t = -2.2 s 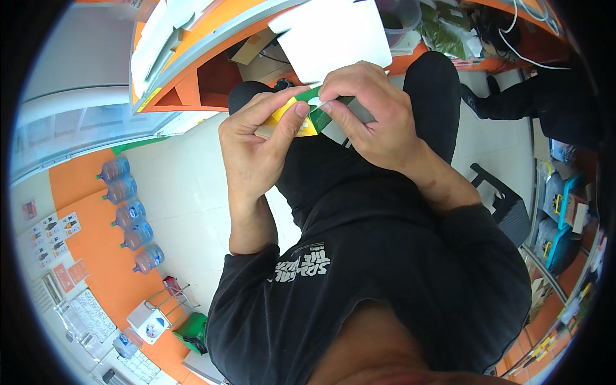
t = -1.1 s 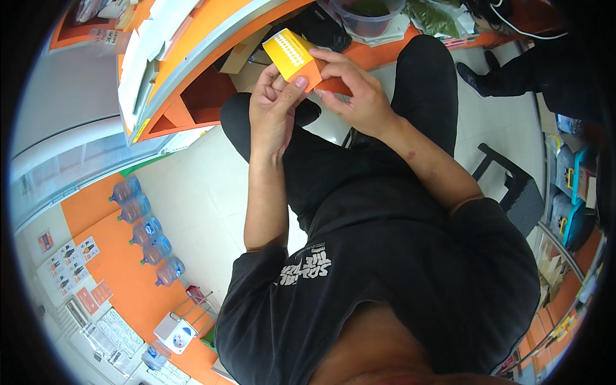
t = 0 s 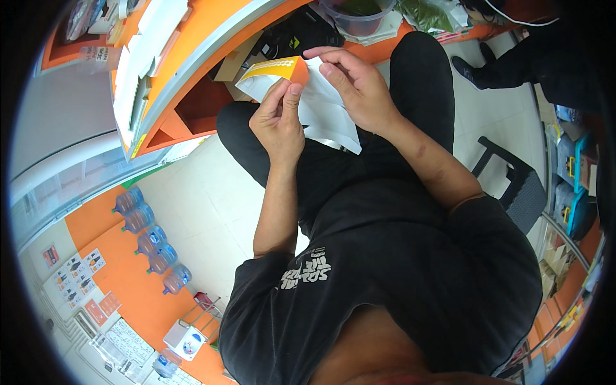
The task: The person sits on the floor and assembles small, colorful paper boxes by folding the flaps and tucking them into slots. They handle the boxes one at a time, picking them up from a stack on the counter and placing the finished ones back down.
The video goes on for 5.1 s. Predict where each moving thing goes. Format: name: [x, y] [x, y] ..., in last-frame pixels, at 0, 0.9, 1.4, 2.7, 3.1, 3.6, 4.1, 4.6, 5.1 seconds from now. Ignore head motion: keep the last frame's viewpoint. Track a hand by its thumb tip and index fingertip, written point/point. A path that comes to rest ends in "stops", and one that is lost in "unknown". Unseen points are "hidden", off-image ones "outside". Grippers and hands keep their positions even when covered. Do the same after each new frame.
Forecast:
colorful paper food box: [310, 94] [303, 82] [293, 76] [312, 73] [308, 82] [303, 75] [284, 128] [282, 105] [298, 94]
left hand: [296, 87]/[290, 77] [310, 83]/[303, 74] [311, 84]/[304, 75] [341, 89]/[331, 78] [324, 84]/[325, 76] [316, 81]/[317, 72] [247, 113]/[273, 98] [320, 105]/[311, 88] [283, 77]/[286, 73]
right hand: [323, 68]/[316, 63] [320, 76]/[318, 71] [316, 77]/[315, 69] [336, 62]/[336, 64] [334, 78]/[332, 71] [336, 96]/[321, 78] [335, 125]/[308, 71] [322, 94]/[317, 70] [319, 78]/[322, 70]

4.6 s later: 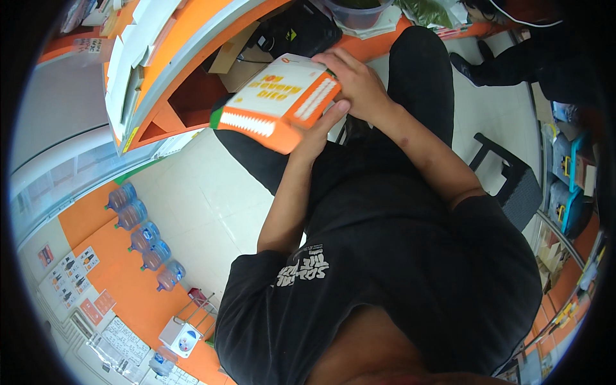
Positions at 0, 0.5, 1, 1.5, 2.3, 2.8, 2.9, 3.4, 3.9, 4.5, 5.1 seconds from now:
colorful paper food box: [279, 96] [297, 85] [270, 106] [268, 119] [255, 84] [313, 99] [311, 103] [311, 103] [292, 92] [328, 80] [307, 79]
left hand: [319, 96]/[310, 79] [281, 67]/[284, 63] [296, 88]/[288, 79] [287, 96]/[281, 83] [310, 87]/[305, 81] [269, 88]/[280, 74] [274, 79]/[280, 69] [302, 80]/[297, 72] [299, 73]/[294, 61] [357, 136]/[355, 107] [298, 80]/[286, 77]
right hand: [322, 86]/[317, 60] [319, 68]/[322, 60] [318, 66]/[315, 62] [310, 78]/[308, 70] [310, 91]/[304, 70] [321, 77]/[311, 62] [320, 78]/[313, 63] [310, 68]/[302, 60] [310, 73]/[302, 65] [323, 40]/[319, 33] [321, 86]/[317, 76]

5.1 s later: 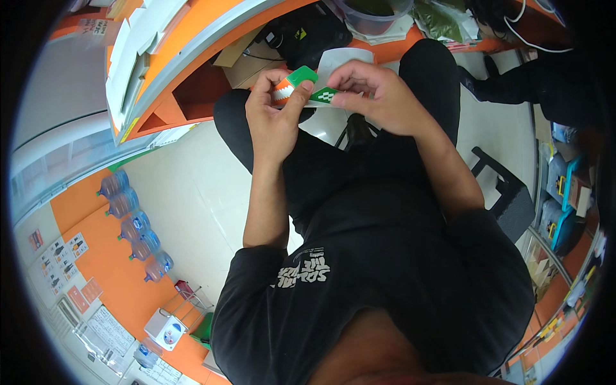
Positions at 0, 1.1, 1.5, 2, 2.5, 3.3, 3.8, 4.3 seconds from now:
colorful paper food box: [322, 85] [321, 57] [311, 76] [334, 123] [348, 124] outside hidden outside
left hand: [313, 85]/[301, 80] [301, 86]/[304, 80] [307, 82]/[282, 69] [288, 72]/[297, 79] [310, 54]/[315, 82] outside unknown
right hand: [336, 93]/[332, 82] [320, 86]/[321, 79] [321, 79]/[328, 66] [334, 45]/[328, 50] [355, 39]/[359, 58] [439, 19]/outside unknown

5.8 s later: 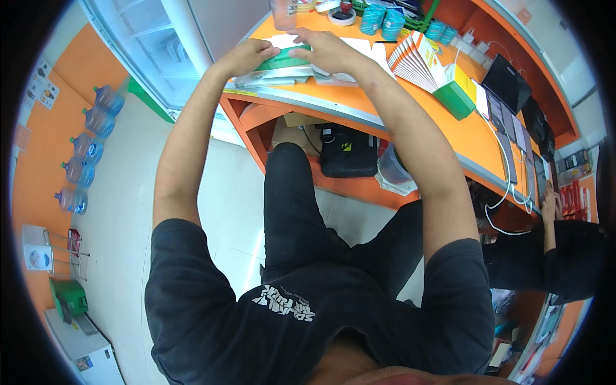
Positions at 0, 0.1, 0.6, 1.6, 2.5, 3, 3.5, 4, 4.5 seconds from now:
colorful paper food box: [287, 54] [276, 51] [341, 71] [375, 223] [370, 205] [365, 207] [367, 204] [375, 209] [360, 244]
left hand: [280, 51]/[266, 60] [276, 62]/[264, 52] [323, 50]/[318, 33] [381, 216]/[378, 208] [379, 199]/[377, 193] [376, 196]/[373, 192] [374, 198]/[372, 194] [367, 226]/[366, 232] [354, 235]/[361, 236]
right hand: [294, 52]/[290, 39] [285, 52]/[282, 44] [380, 53]/[368, 29] [385, 221]/[391, 217] [381, 204]/[387, 200] [374, 199]/[379, 189] [379, 202]/[381, 197] [376, 236]/[374, 229] [373, 237]/[372, 228]

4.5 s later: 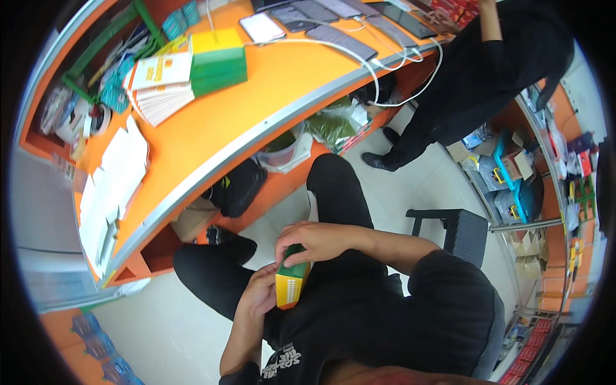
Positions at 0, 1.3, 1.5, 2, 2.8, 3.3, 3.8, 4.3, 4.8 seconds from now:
colorful paper food box: [293, 274] [240, 195] [234, 193] [247, 204] [244, 203] [240, 207] [241, 203] [235, 193] [247, 204]
left hand: [282, 270]/[292, 260] [229, 190]/[228, 186] [222, 191]/[222, 190] [232, 192]/[230, 187] [240, 194]/[238, 187] [240, 193]/[236, 185] [241, 194]/[240, 185] [229, 191]/[227, 184] [269, 207]/[262, 192]
right hand: [290, 268]/[282, 260] [244, 205]/[246, 192] [242, 190]/[242, 185] [243, 183]/[245, 180] [242, 190]/[241, 189] [245, 194]/[241, 191] [247, 195]/[242, 187] [246, 214]/[239, 193] [255, 179]/[260, 180]

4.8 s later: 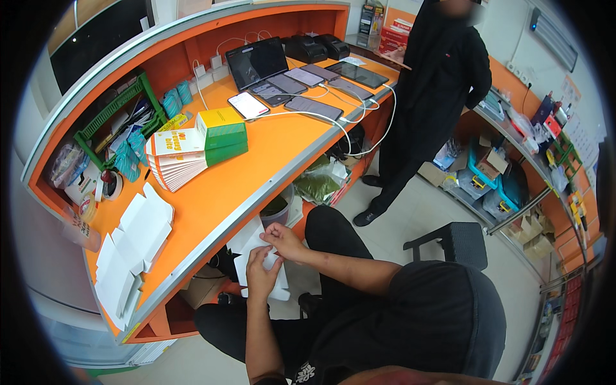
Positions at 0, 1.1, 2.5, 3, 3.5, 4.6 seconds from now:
colorful paper food box: [258, 260] [255, 261] [252, 269] [248, 270] [252, 279] [238, 297]
left hand: [279, 259]/[270, 247] [255, 250]/[255, 245] [271, 271]/[262, 258] [255, 263]/[251, 258] [252, 267]/[252, 266] [255, 283]/[242, 276]
right hand: [261, 236]/[266, 237] [260, 246]/[260, 245] [273, 268]/[269, 245] [280, 273]/[274, 253] [271, 262]/[270, 259] [268, 268]/[264, 266]

